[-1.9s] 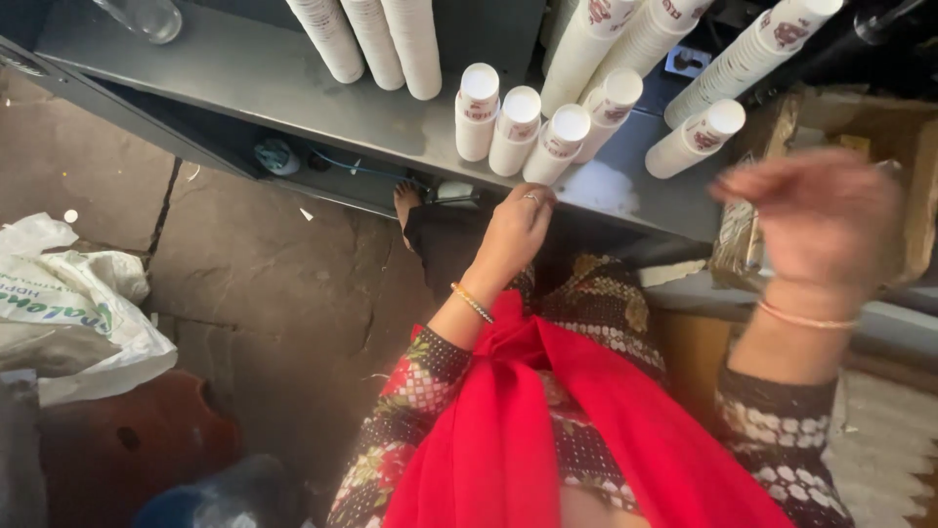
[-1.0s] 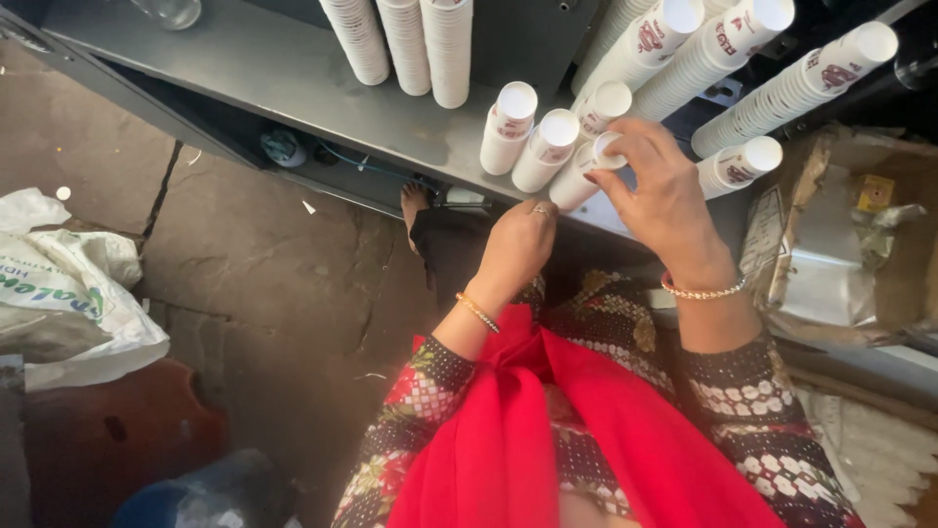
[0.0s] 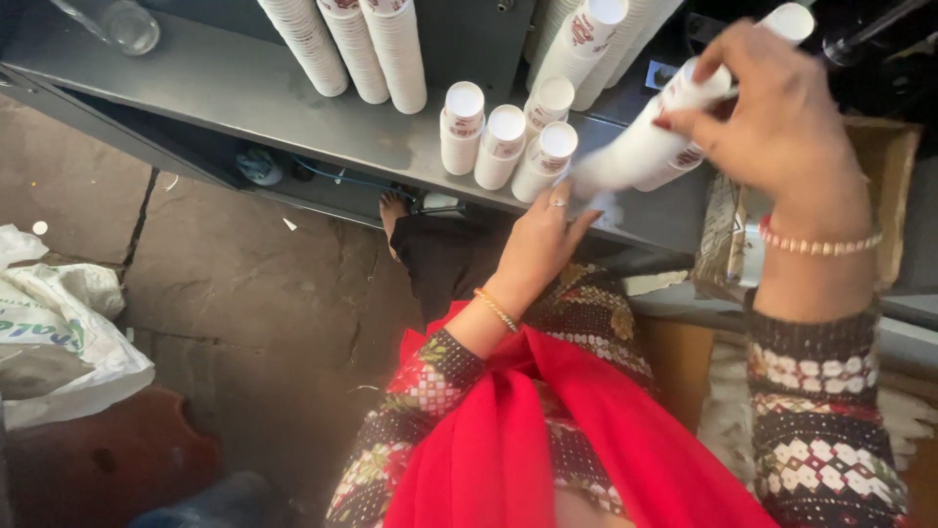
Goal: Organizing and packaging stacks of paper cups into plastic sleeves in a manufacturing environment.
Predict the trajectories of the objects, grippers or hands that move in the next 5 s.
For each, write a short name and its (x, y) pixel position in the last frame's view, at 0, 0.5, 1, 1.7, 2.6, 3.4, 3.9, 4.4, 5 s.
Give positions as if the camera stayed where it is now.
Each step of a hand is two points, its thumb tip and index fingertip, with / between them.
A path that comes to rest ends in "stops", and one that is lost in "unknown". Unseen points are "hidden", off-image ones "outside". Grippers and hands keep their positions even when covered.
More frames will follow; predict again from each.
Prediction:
printed paper cup stack: (649, 139) (652, 192) (611, 169) (628, 164) (601, 174) (586, 182) stops
clear plastic sleeve: hidden hidden hidden hidden hidden hidden hidden (774, 185) (616, 286)
left hand: (590, 214)/(572, 193) (617, 239)/(610, 193) (560, 211)/(549, 215) (579, 202)/(578, 221) (553, 216)/(546, 222) (580, 208)/(565, 225) (553, 246)/(536, 257) (567, 253)/(554, 267) (587, 268)/(587, 263)
right hand: (659, 117)/(708, 74) (657, 215)/(678, 146) (593, 195)/(622, 137) (604, 185)/(642, 136) (580, 201)/(607, 157) (625, 180)/(659, 144) (725, 178)/(733, 163) (773, 188)/(777, 190) (654, 280)/(652, 276)

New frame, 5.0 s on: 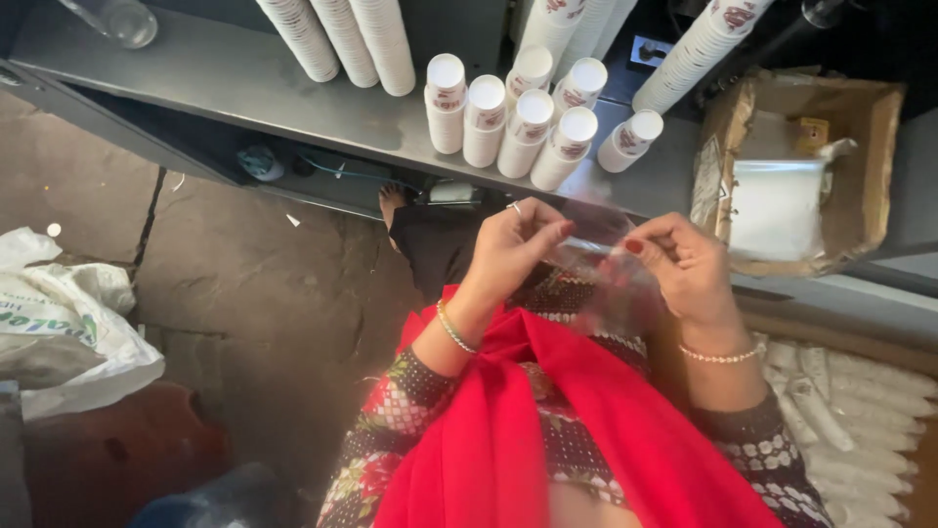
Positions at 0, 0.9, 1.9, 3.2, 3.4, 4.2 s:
printed paper cup stack: (563, 148) (563, 148) (560, 246) hidden hidden hidden
clear plastic sleeve: (598, 252) (584, 265) (560, 261) hidden hidden hidden
clear plastic sleeve: hidden hidden hidden (782, 179) (839, 99) (750, 171)
left hand: (568, 234)/(569, 230) (577, 257)/(563, 268) (544, 199)/(546, 193) (570, 215)/(572, 220) (576, 212)/(575, 218) (735, 188)/(746, 176)
right hand: (636, 245)/(633, 241) (583, 239)/(584, 239) (577, 184)/(578, 181) (811, 151)/(809, 140) (881, 125)/(881, 124) (761, 182)/(765, 183)

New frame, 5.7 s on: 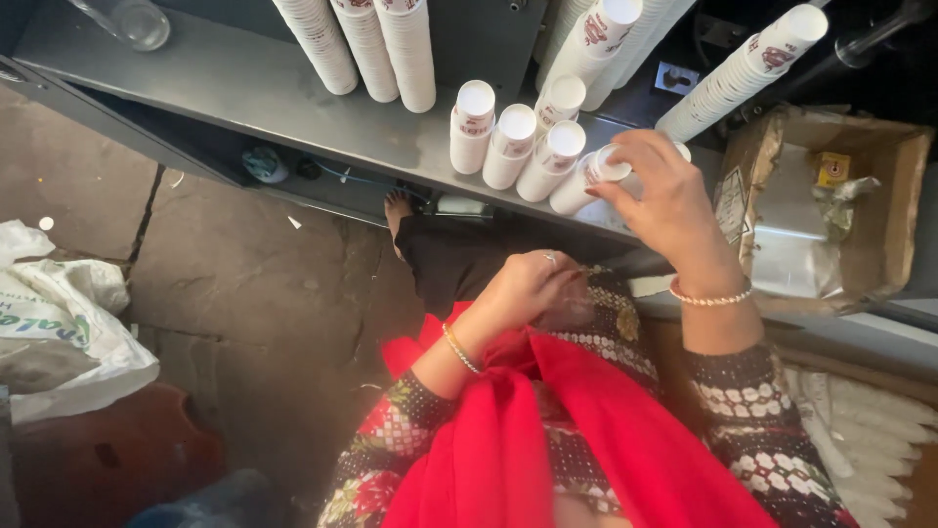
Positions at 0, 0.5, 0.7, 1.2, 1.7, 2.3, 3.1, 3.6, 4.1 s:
short paper cup stack: (589, 179) (590, 191) (590, 191) (590, 191) (589, 203) (622, 295) hidden hidden hidden
clear plastic sleeve: (575, 293) (599, 317) (611, 341) (603, 310) (581, 202) (616, 292) hidden hidden hidden
left hand: (570, 275)/(573, 267) (582, 284)/(593, 269) (583, 289)/(586, 289) (604, 322)/(592, 318) (550, 208)/(551, 208) (605, 230)/(614, 214) (682, 180)/(668, 181) (676, 182)/(670, 177) (671, 171)/(665, 167)
right hand: (599, 187)/(617, 159) (612, 295)/(614, 297) (628, 296)/(617, 304) (596, 268)/(601, 270) (608, 165)/(602, 172) (625, 236)/(626, 227) outside unknown

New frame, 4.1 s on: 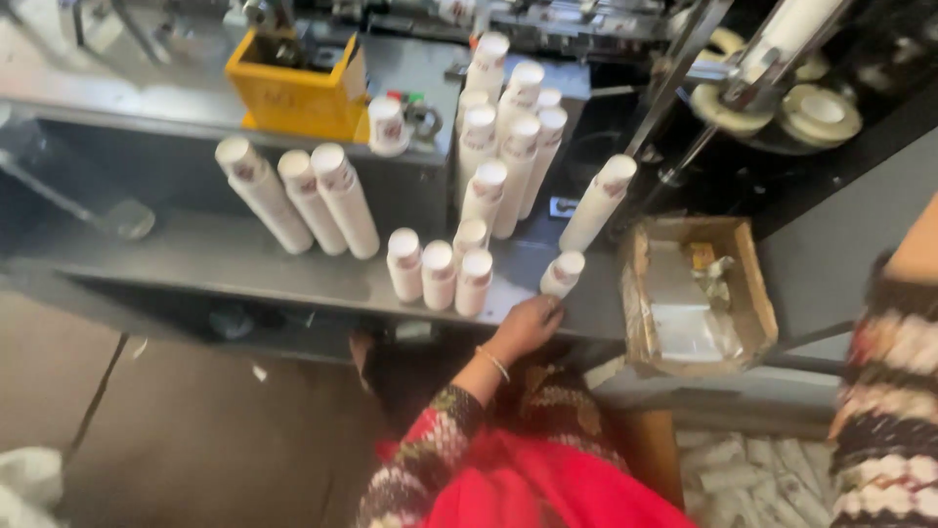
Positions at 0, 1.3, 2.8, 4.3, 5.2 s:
long paper cup stack: hidden (477, 380) (492, 378) (585, 306) (444, 343)
left hand: (561, 313)/(557, 310) (502, 416)/(496, 398) (467, 365)/(505, 394) (489, 378)/(486, 347) (494, 362)/(476, 335)

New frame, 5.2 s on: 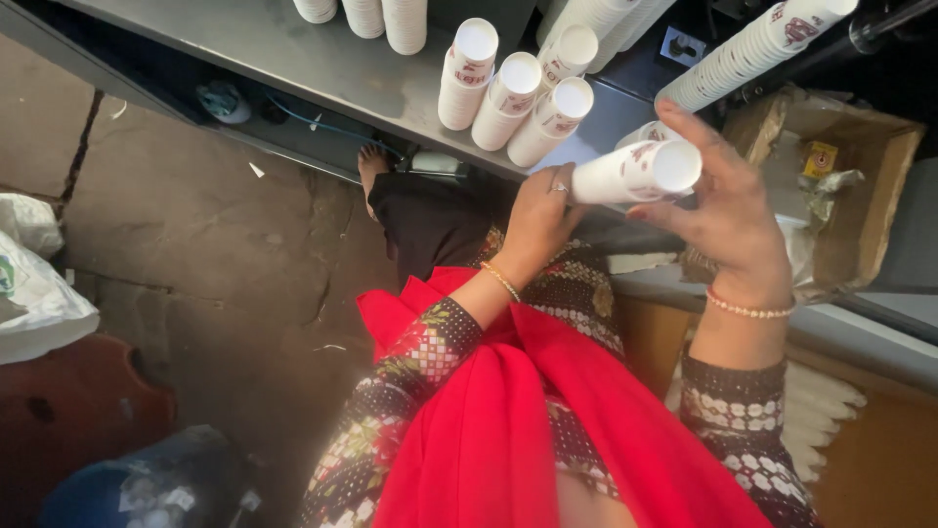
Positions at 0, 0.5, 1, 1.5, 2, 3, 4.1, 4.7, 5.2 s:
small paper cup stack: (642, 138) (642, 138) (642, 138) (642, 138) (589, 142) (609, 85) stops
tall paper cup stack: (752, 54) (752, 54) (752, 54) (752, 54) (752, 54) (771, 31) (653, 152) (633, 131) (637, 129)
long paper cup stack: (633, 173) (574, 143) (577, 151) (571, 51) stops
left hand: (586, 205)/(576, 166) (550, 184)/(542, 187) (577, 171)/(571, 188) (601, 172)/(586, 180) (557, 186)/(549, 189) (619, 168)/(589, 176) (606, 201)/(589, 156) (576, 169)/(563, 185) (594, 165)/(584, 189)
right hand: (622, 219)/(650, 121) (604, 165)/(629, 114) (609, 170)/(635, 118) (687, 143)/(746, 98) (569, 168)/(612, 123) (841, 19)/outside (631, 189)/(668, 118) (610, 163)/(645, 100) (613, 162)/(650, 103)

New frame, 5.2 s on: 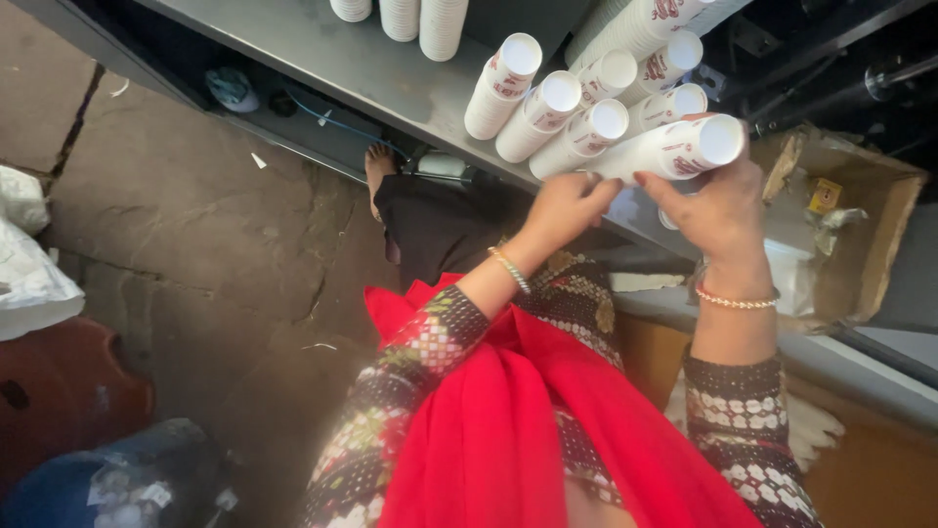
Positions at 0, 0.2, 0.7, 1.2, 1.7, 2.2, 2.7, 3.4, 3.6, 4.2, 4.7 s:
tall paper cup stack: (443, 28) (443, 28) (443, 28) outside (614, 207) (737, 145) (726, 132) (804, 163) (667, 169) (624, 172) (627, 164)
small paper cup stack: hidden hidden (594, 174) (646, 112) stops
short paper cup stack: hidden hidden hidden hidden hidden hidden hidden (650, 159) (698, 134) stops
left hand: (620, 183)/(605, 206) (650, 170)/(631, 191) (483, 123)/(483, 134) (457, 28)/(422, 3) (540, 250)/(532, 213) (592, 196)/(585, 173) (602, 185)/(583, 202) (631, 182)/(605, 199) (586, 199)/(578, 201) (560, 203)/(556, 202) (577, 195)/(570, 196)
right hand: (641, 179)/(680, 128) (707, 163)/(770, 121) (574, 193)/(610, 157) (598, 203)/(615, 169) (604, 263)/(620, 217) (643, 183)/(674, 142) (632, 183)/(667, 130) (681, 180)/(719, 144) (604, 210)/(626, 182) (572, 196)/(586, 173) (626, 179)/(665, 141)

